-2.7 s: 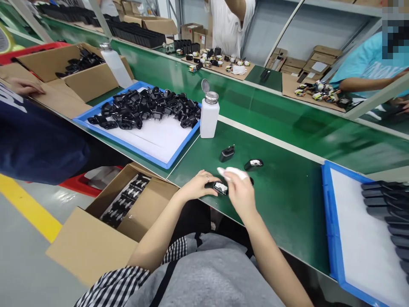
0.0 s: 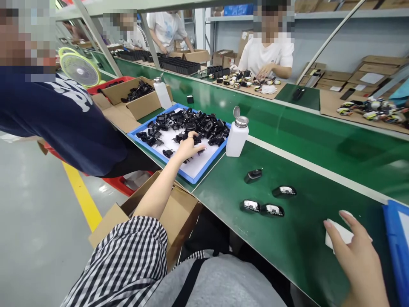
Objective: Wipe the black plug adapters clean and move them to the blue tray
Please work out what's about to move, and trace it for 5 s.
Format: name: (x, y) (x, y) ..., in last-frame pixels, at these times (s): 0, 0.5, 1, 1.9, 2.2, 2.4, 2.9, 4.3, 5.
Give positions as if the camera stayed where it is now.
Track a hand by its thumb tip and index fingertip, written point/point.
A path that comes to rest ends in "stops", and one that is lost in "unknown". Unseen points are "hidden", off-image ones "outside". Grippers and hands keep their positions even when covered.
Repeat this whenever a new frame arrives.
black plug adapter: (284, 191) (284, 191) (284, 191) (284, 191) (284, 191) (284, 191) (284, 191) (284, 191) (307, 189)
black plug adapter: (250, 206) (246, 202) (244, 204) (252, 204) (246, 196) stops
black plug adapter: (273, 210) (273, 210) (273, 210) (273, 210) (273, 210) (273, 210) (284, 215) (271, 210) (271, 210)
white wiping cloth: (339, 236) (351, 246) stops
left hand: (203, 147)/(196, 135) (251, 188)/(252, 198) (250, 213)/(250, 197) (241, 207)/(242, 195) unknown
right hand: (323, 217)/(330, 213) (251, 213)/(246, 199) (255, 208)/(253, 203) (252, 208)/(252, 205) (251, 200)/(251, 183) (271, 196)/(264, 184) (290, 219)/(284, 213) (301, 217)/(295, 197) (315, 193)/(311, 186)

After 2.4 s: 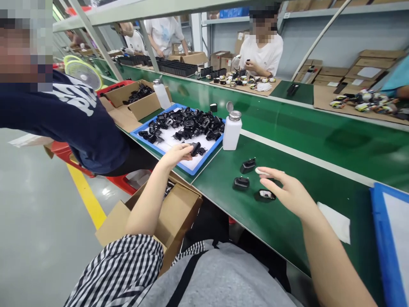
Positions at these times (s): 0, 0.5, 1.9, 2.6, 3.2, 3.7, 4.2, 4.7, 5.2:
black plug adapter: (273, 182) (273, 182) (273, 182) (295, 174) (279, 178) stops
black plug adapter: (213, 107) (213, 107) (213, 107) (213, 107) (213, 107) (213, 107) (213, 107) (293, 131) (314, 224)
left hand: (195, 148)/(194, 153) (271, 200)/(270, 191) (199, 153)/(204, 147) (290, 174)/(293, 160) (277, 183)/(277, 176) (275, 182)/(274, 176) (274, 182)/(273, 171) (215, 186)/(215, 180) (286, 233)/(289, 223)
right hand: (260, 178)/(255, 169) (279, 199)/(273, 194) (287, 195)/(284, 180) (300, 175)/(297, 169) (282, 181)/(276, 175) (281, 180)/(277, 177) (284, 178)/(279, 168) (290, 137)/(291, 128) (296, 231)/(295, 209)

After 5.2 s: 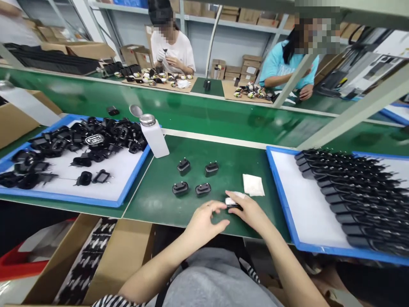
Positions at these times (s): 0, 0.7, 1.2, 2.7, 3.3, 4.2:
black plug adapter: (233, 205) (238, 220) (234, 219) (204, 234) (199, 233) (200, 221)
white wiping cloth: (254, 185) (253, 193) (252, 198) (249, 205) stops
left hand: (224, 219)/(225, 207) (232, 210)/(230, 200) (227, 212)/(226, 196) (203, 213)/(200, 198) (210, 209)/(208, 198) (212, 209)/(210, 196)
right hand: (233, 208)/(228, 190) (238, 200)/(230, 199) (261, 191)/(259, 185) (217, 205)/(214, 200) (215, 205)/(209, 200) (215, 206)/(209, 201)

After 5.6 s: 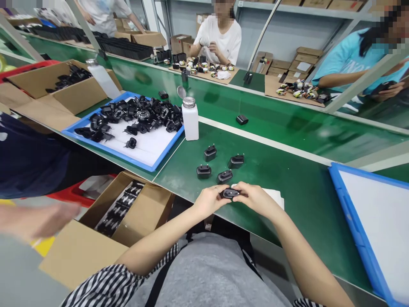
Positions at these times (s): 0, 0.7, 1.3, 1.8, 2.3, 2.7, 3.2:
black plug adapter: (210, 153) (210, 153) (210, 153) (210, 153) (208, 148) (370, 164) (376, 200)
black plug adapter: (236, 161) (236, 161) (236, 161) (220, 158) (213, 155) (372, 174) (367, 203)
black plug adapter: (204, 171) (204, 171) (204, 171) (204, 171) (203, 169) (267, 196) (322, 160)
black plug adapter: (230, 194) (232, 193) (228, 194) (206, 186) (205, 177) (265, 213) (329, 167)
left hand: (230, 198)/(231, 186) (227, 196)/(223, 194) (233, 203)/(227, 184) (209, 191)/(206, 177) (212, 180)/(203, 165) (271, 221)/(266, 187) (349, 175)/(323, 161)
right hand: (234, 196)/(233, 192) (234, 197)/(234, 194) (240, 175)/(241, 158) (218, 168)/(217, 150) (211, 163)/(208, 147) (340, 172)/(348, 166) (354, 194)/(359, 190)

